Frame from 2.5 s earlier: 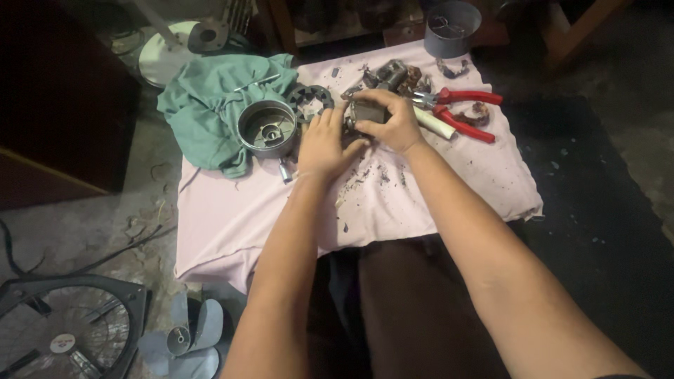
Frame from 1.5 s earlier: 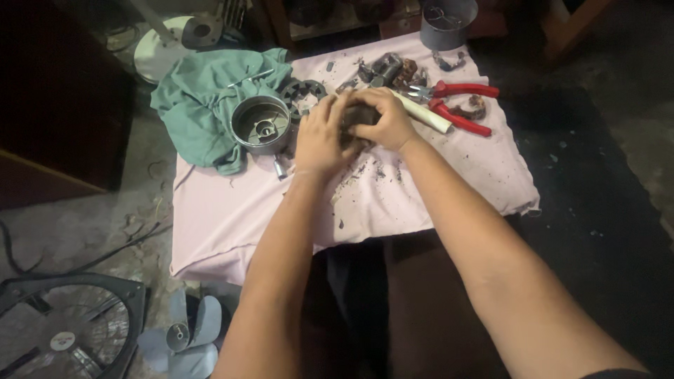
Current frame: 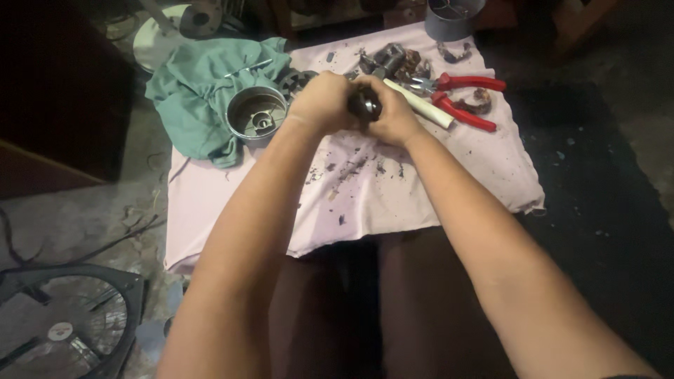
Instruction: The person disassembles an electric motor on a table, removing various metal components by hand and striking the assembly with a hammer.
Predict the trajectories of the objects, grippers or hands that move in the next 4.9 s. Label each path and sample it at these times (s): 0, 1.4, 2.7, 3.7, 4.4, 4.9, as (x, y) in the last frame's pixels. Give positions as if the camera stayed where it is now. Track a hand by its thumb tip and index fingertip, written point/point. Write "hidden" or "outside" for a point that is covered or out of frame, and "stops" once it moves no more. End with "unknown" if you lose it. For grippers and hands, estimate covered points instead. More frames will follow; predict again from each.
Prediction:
metal motor rotor with shaft: (361, 104) (357, 93) (328, 101) stops
left hand: (352, 126)/(351, 105) (361, 126)/(347, 96) (300, 95)/(317, 84) (303, 91)/(317, 82) stops
right hand: (354, 131)/(353, 86) (361, 107)/(373, 77) (345, 109)/(347, 118) (344, 111)/(349, 109) (346, 108)/(352, 107) (350, 104)/(351, 118)

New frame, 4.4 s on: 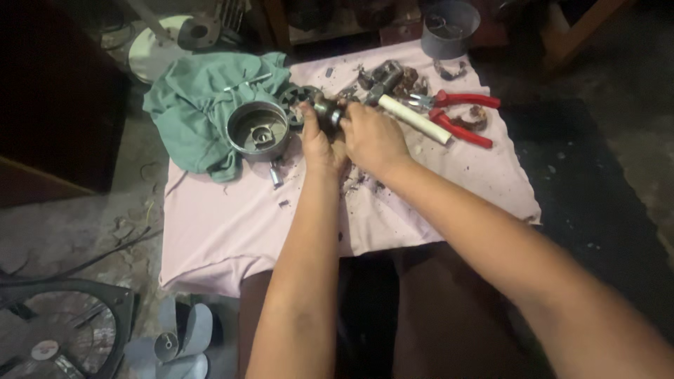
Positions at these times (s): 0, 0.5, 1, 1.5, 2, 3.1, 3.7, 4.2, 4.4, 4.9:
metal motor rotor with shaft: (327, 115) (328, 115) (326, 113) (326, 113) (323, 119) (338, 105) (339, 117) stops
dark flat metal block: hidden hidden hidden hidden hidden (354, 133) (376, 105) (375, 116) (375, 128) (371, 121)
left hand: (299, 105)/(319, 98) (302, 102)/(321, 96) (304, 103)/(318, 96) (308, 104)/(320, 95) (310, 105)/(320, 98) (307, 102)/(339, 95) (323, 105)/(327, 96) (346, 112)/(324, 102) (343, 118)/(323, 101) (346, 117)/(319, 107)
right hand: (345, 123)/(351, 122) (348, 117)/(349, 132) (339, 125)/(343, 128) (343, 119)/(354, 125) (339, 123)/(343, 135) (343, 144)/(345, 121) (389, 100)/(387, 105) (365, 117)/(374, 109) (362, 126)/(363, 117) (365, 126)/(369, 114)

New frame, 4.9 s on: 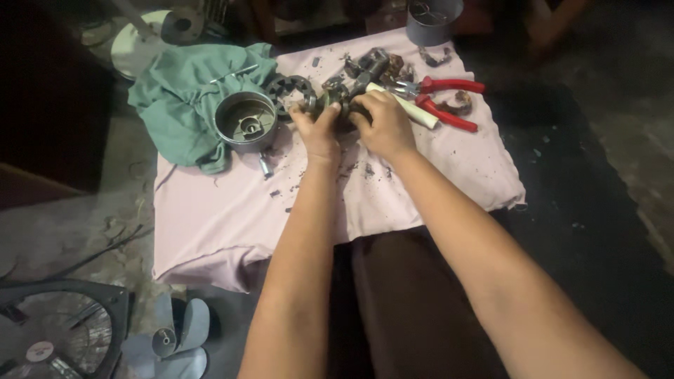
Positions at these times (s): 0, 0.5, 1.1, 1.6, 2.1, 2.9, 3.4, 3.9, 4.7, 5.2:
metal motor rotor with shaft: (329, 105) (333, 105) (330, 104) (329, 104) (327, 107) (327, 115) (330, 113) (329, 111) (329, 111) (328, 126)
left hand: (334, 109)/(307, 100) (353, 108)/(326, 90) (349, 102)/(329, 89) (348, 102)/(328, 90) (349, 103)/(326, 93) (336, 121)/(318, 96) (337, 123)/(320, 99) (340, 117)/(335, 111) (342, 119)/(330, 113) (346, 138)/(326, 104)

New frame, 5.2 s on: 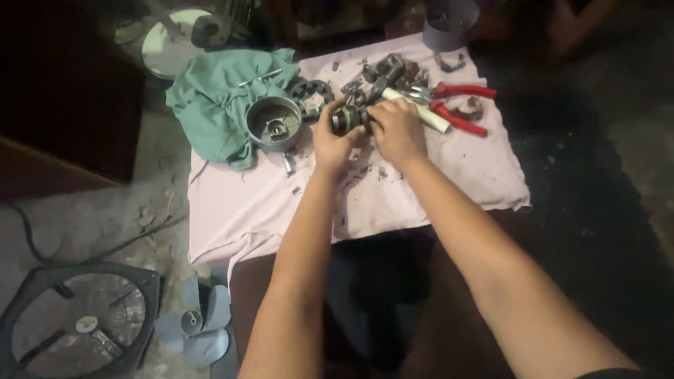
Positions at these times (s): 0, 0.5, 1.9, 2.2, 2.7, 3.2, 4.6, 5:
dark flat metal block: hidden hidden hidden hidden (387, 101) (356, 83) stops
left hand: (363, 130)/(345, 98) (362, 117)/(346, 100) (359, 122)/(340, 94) (359, 113)/(343, 105) (379, 128)/(344, 93) (377, 124)/(351, 98) (370, 122)/(350, 103) (368, 121)/(351, 105)
right hand: (373, 120)/(369, 107) (376, 117)/(373, 101) (372, 116)/(372, 107) (377, 118)/(376, 112) (396, 108)/(407, 107) (349, 98)/(359, 87) (344, 92)/(347, 75) (346, 97)/(346, 84)

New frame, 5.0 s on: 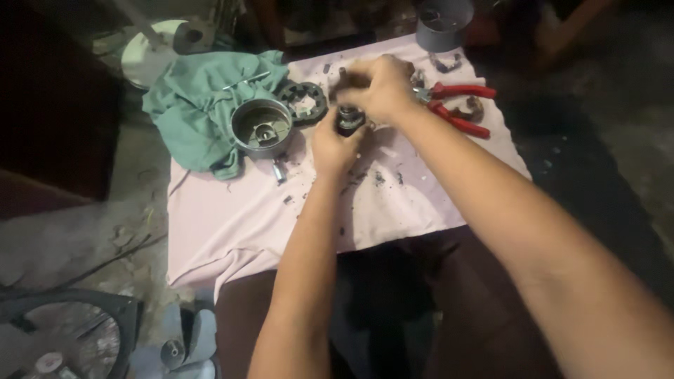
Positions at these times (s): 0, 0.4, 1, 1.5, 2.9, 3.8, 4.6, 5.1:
dark flat metal block: (352, 81) (346, 86) (354, 68) (332, 98) (370, 112) (374, 124) hidden hidden
right hand: (341, 97)/(340, 83) (344, 105)/(349, 84) (344, 81)/(342, 64) (332, 127)/(334, 88) (372, 114)/(364, 99) (376, 120)/(369, 110) (371, 122)/(362, 116) (378, 122)/(367, 115)

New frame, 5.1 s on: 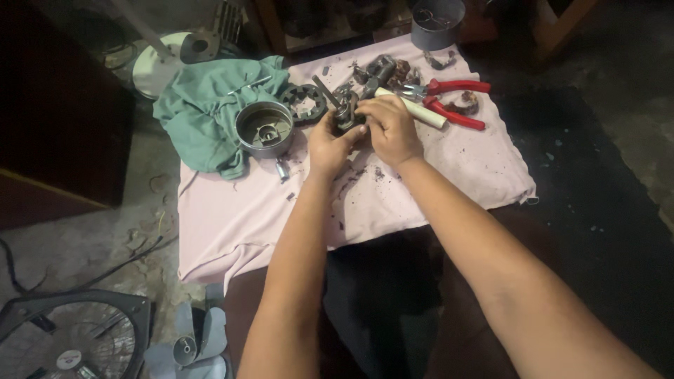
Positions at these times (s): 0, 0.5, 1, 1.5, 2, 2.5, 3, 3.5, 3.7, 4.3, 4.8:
left hand: (363, 128)/(352, 113) (361, 129)/(348, 113) (362, 129)/(346, 111) (365, 130)/(344, 118) (366, 128)/(345, 118) (366, 129)/(345, 115) (353, 129)/(337, 109) (361, 125)/(352, 122) (353, 116)/(347, 121) (358, 122)/(351, 128) (360, 123)/(351, 127)
right hand: (372, 117)/(361, 111) (371, 114)/(363, 106) (371, 123)/(360, 103) (374, 124)/(356, 104) (375, 126)/(360, 105) (371, 130)/(355, 105) (368, 139)/(351, 98) (373, 125)/(356, 101) (370, 125)/(356, 108) (375, 124)/(353, 101) (374, 124)/(358, 107)

